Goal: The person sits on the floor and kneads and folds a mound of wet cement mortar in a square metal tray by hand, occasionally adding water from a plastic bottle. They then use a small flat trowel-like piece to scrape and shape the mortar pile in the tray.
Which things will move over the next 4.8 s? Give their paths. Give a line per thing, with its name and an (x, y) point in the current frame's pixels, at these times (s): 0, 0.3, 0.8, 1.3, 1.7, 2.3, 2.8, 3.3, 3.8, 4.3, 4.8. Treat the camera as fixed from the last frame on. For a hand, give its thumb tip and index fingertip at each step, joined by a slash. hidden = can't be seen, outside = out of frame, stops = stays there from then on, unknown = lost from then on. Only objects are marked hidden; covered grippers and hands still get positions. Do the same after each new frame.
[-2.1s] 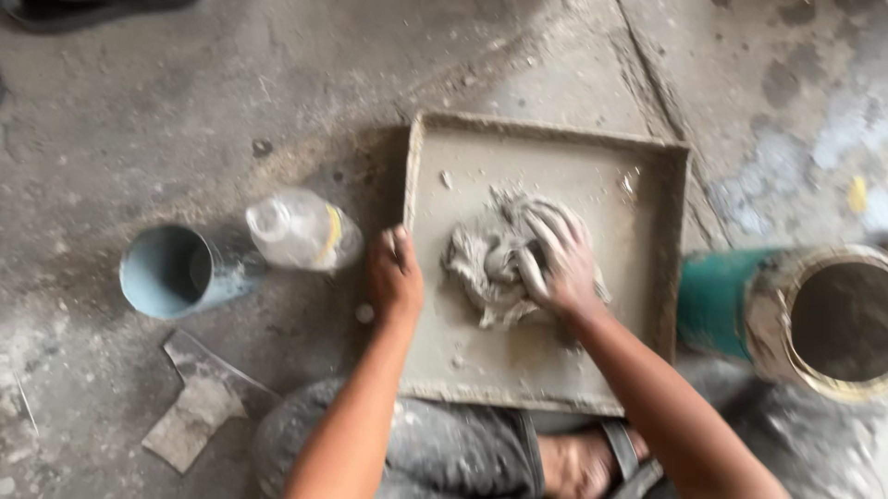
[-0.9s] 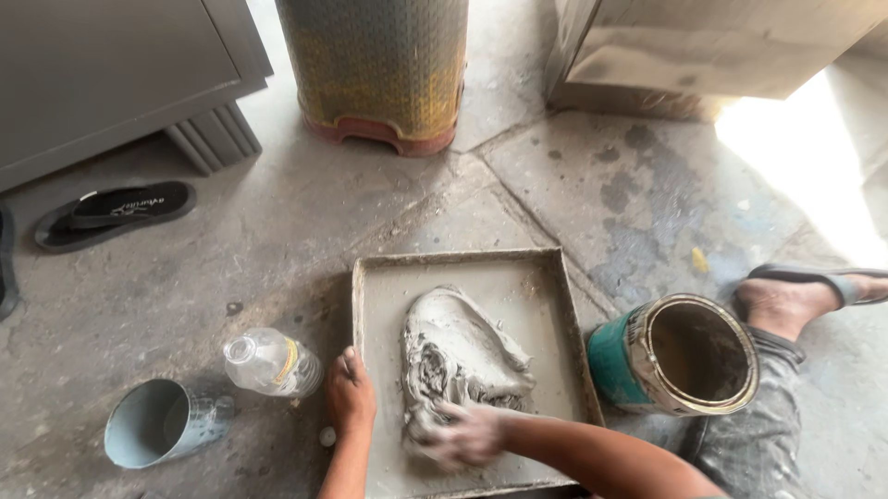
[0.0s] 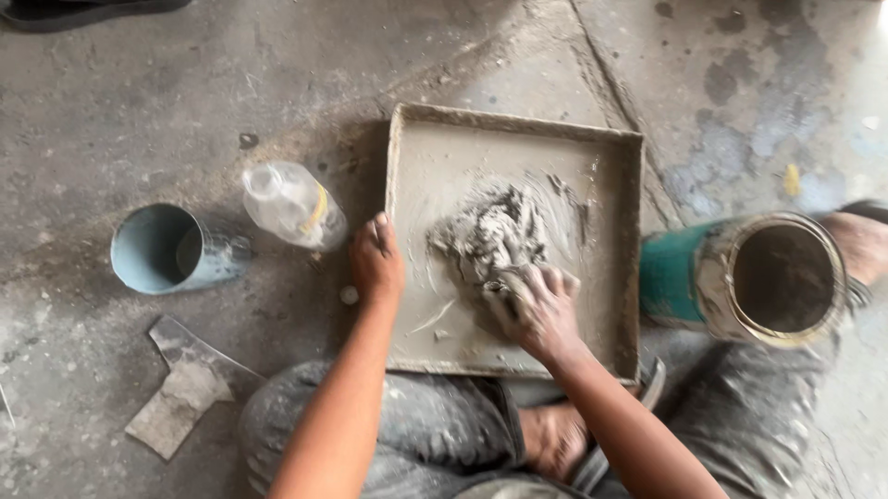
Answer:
mound of wet grey mortar: (497, 247) (476, 236) (492, 237) (487, 227) (493, 222) (505, 255) (501, 258) (492, 231) (517, 252) (520, 238) (517, 259)
left hand: (385, 217)/(387, 223) (382, 224)/(374, 230) (367, 194)/(375, 208) (359, 195)/(375, 213) (358, 201)/(367, 214) (362, 214)/(370, 225) (370, 209)/(375, 220) stops
right hand: (496, 300)/(506, 275) (414, 200)/(415, 167) (426, 341)/(424, 324) (473, 352)/(447, 350) (414, 289)/(398, 273) (515, 186)/(534, 177) (518, 292)/(522, 266) (402, 217)/(410, 190) (519, 264)/(524, 237) (401, 185)/(421, 133) (555, 153)/(577, 156)

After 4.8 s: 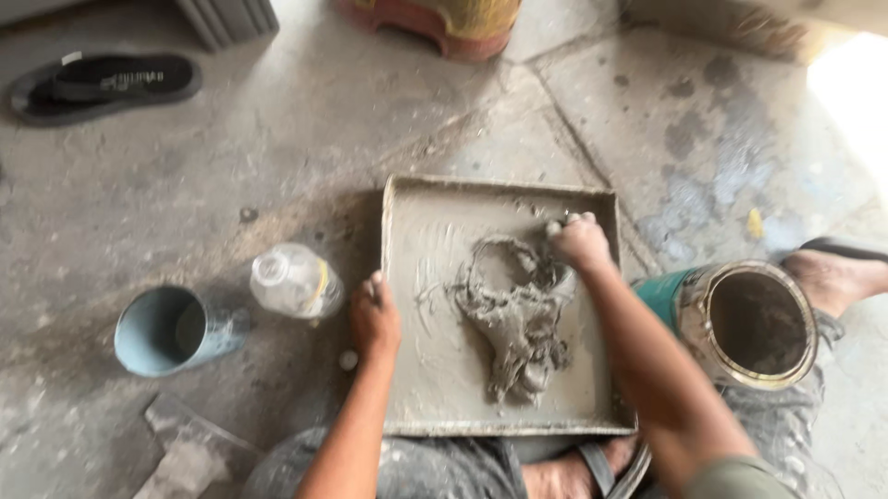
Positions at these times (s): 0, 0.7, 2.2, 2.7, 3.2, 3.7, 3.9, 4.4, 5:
mound of wet grey mortar: (516, 313) (514, 301) (495, 292) (509, 297) (507, 284) (513, 303) (502, 297) (499, 288) (513, 294)
left hand: (378, 275)/(378, 286) (355, 270)/(362, 283) (377, 280)/(379, 290) (371, 264)/(373, 276) (374, 278)/(368, 285) (375, 272)/(373, 283) (378, 271)/(377, 282) (382, 281)/(382, 292) (381, 269)/(382, 282)
right hand: (542, 213)/(563, 213) (464, 372)/(466, 357) (399, 268)/(404, 242) (549, 362)/(525, 346) (424, 315)/(411, 288) (538, 256)/(551, 258) (530, 330)/(535, 329) (449, 286)/(446, 255) (462, 358)/(463, 345)

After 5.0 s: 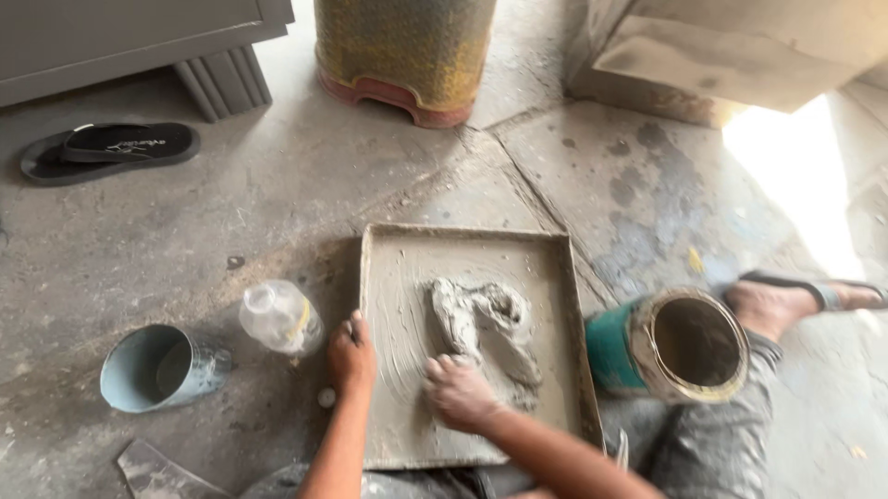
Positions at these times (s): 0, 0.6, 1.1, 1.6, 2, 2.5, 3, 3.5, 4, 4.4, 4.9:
mound of wet grey mortar: (483, 333) (482, 329) (466, 351) (453, 332) (465, 331) (454, 342) (471, 329) (477, 337) (477, 345) (490, 355) (489, 363)
right hand: (437, 398)/(439, 387) (497, 283)/(503, 261) (479, 411)/(474, 394) (376, 318)/(384, 297) (502, 409)/(485, 388) (382, 306)/(386, 274) (486, 391)/(470, 375) (420, 444)/(397, 438) (435, 269)/(446, 254) (519, 357)/(520, 356) (498, 259)/(496, 254)

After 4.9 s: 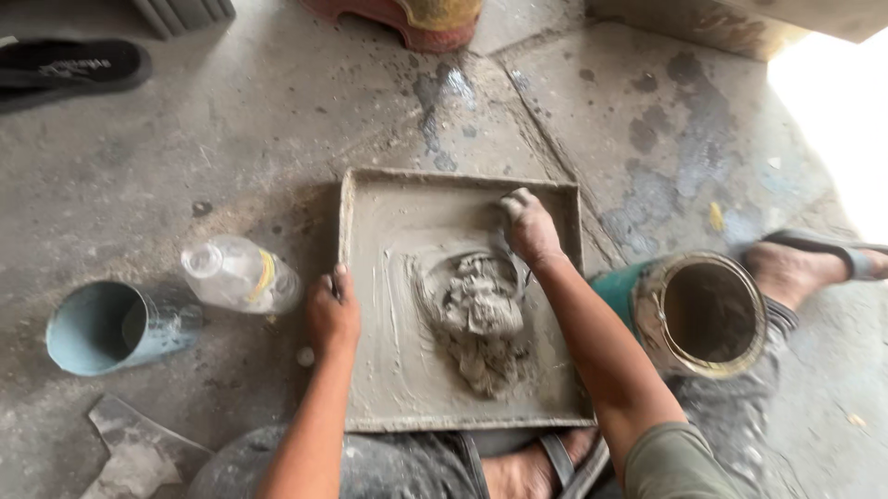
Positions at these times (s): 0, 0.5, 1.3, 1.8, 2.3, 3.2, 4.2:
mound of wet grey mortar: (481, 319) (480, 312) (465, 292) (447, 277) (443, 312) (444, 280) (466, 295)
right hand: (497, 209)/(495, 203) (531, 339)/(544, 336) (463, 286)/(470, 281) (456, 192)/(441, 196) (451, 313)/(443, 284) (514, 315)/(479, 310) (508, 253)/(514, 258)

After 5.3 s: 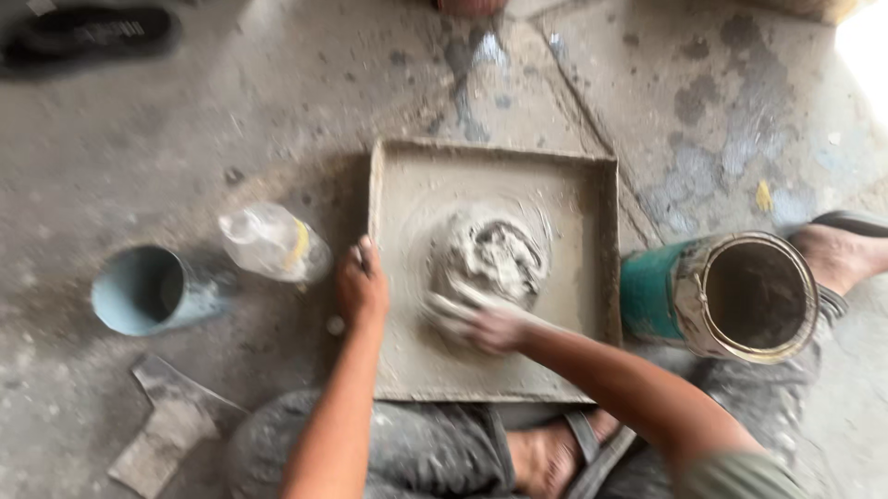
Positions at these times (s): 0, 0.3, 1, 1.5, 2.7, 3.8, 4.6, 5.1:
mound of wet grey mortar: (488, 270) (494, 258) (498, 274) (493, 269) (504, 265) (472, 263) (504, 270) (505, 271)
right hand: (455, 325)/(444, 318) (434, 210)/(439, 201) (538, 280)/(537, 272) (548, 269)/(554, 244) (428, 325)/(432, 300) (459, 249)/(468, 248) (442, 338)/(439, 321) (574, 288)/(586, 277)

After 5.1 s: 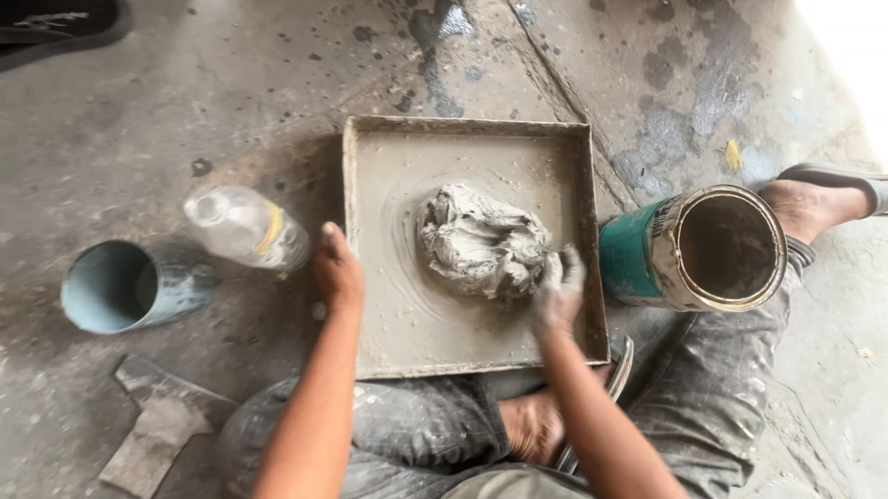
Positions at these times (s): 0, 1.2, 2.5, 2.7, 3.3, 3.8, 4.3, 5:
mound of wet grey mortar: (486, 245) (474, 235) (468, 236) (469, 240) (471, 240) (476, 247) (468, 243) (465, 238)
clear plastic bottle with yellow label: (250, 227) (250, 227) (373, 277) (373, 279) (373, 275) (366, 252) (230, 232) (236, 233)
left hand: (332, 225)/(340, 238) (317, 277)/(232, 268) (361, 309)/(349, 267) (359, 309)/(349, 268) (356, 310)/(348, 267) (363, 288)/(343, 233) (277, 246)/(223, 224) (321, 308)/(323, 304)
right hand: (555, 257)/(565, 245) (451, 282)/(469, 257) (460, 295)/(459, 259) (446, 299)/(462, 266) (436, 298)/(454, 258) (458, 254)/(445, 218) (475, 295)/(457, 267) (407, 270)/(403, 246)

